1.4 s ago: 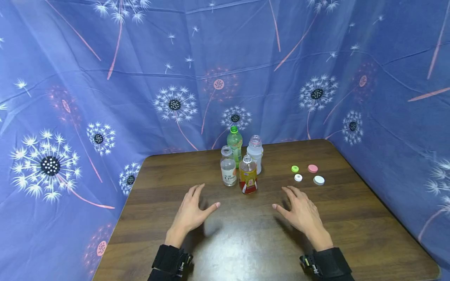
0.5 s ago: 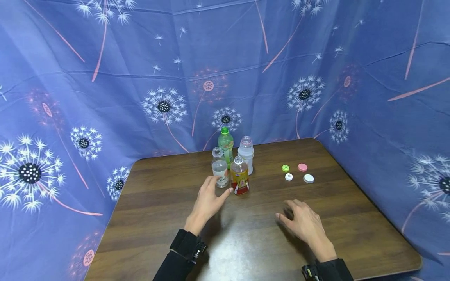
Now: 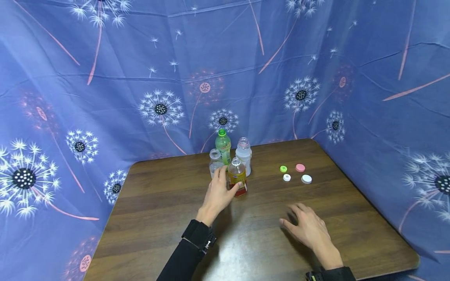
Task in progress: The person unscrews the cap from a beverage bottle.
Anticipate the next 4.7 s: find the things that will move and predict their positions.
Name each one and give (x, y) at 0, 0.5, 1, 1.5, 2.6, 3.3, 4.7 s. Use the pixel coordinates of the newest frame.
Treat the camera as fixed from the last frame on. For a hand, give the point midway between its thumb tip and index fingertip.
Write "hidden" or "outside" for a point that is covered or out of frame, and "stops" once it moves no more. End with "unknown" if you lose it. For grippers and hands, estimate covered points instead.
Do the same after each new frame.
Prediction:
amber tea bottle with red and yellow label: (238, 176) (240, 176) (241, 179) (240, 185) (239, 216) (239, 226) (238, 226)
left hand: (235, 176) (239, 170) (240, 172) (240, 178) (240, 209) (242, 220) (240, 221)
right hand: (287, 215) (288, 217) (287, 214) (287, 209) (288, 183) (282, 175) (289, 181)

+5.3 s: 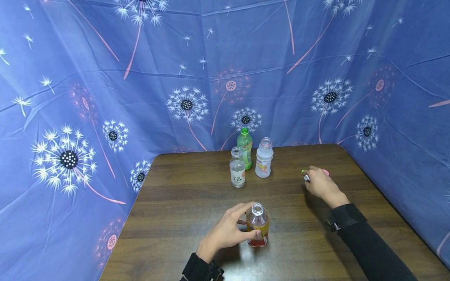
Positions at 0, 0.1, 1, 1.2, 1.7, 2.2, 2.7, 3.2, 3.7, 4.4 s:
small white bottle cap: (307, 178) (307, 178) (286, 180) (278, 185) (257, 205) (255, 209) (255, 209) (257, 208) stops
right hand: (308, 180) (308, 179) (286, 182) (277, 188) (256, 208) (254, 213) stops

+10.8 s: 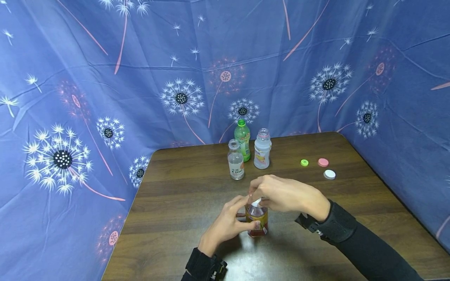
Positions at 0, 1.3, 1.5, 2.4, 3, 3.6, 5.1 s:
amber tea bottle with red and yellow label: (257, 218) (228, 187) (223, 180) (206, 157) (205, 153) stops
small white bottle cap: (256, 202) (222, 168) (216, 162) (202, 140) (201, 136) stops
left hand: (259, 213) (227, 179) (220, 172) (204, 148) (202, 144) (201, 143) (216, 158)
right hand: (258, 209) (268, 198) (270, 197) (280, 205) (283, 206) (285, 207) (291, 202)

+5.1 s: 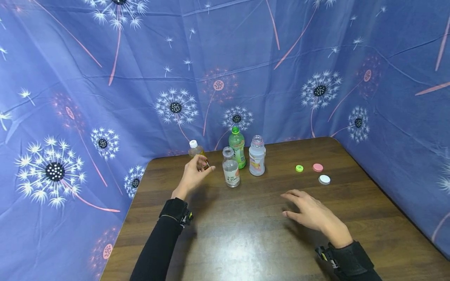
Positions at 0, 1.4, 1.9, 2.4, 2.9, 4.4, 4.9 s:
clear bottle with white label: (231, 168) (231, 169) (232, 173) (239, 185) (241, 200) (246, 218) (246, 219)
left hand: (211, 165) (231, 165) (234, 169) (241, 181) (244, 198) (248, 216) (249, 217)
right hand: (285, 207) (300, 210) (293, 205) (283, 207) (276, 210) (292, 190) (308, 179)

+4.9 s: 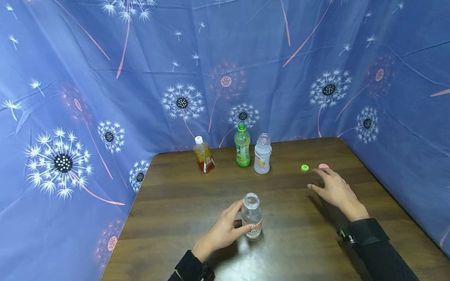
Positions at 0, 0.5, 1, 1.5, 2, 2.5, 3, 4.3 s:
wide white bottle cap: (330, 180) (330, 180) (326, 178) (328, 177) (322, 177) (308, 175) (284, 180) (250, 202)
right hand: (315, 179) (323, 176) (330, 177) (331, 176) (324, 174) (306, 177) (283, 183) (248, 205)

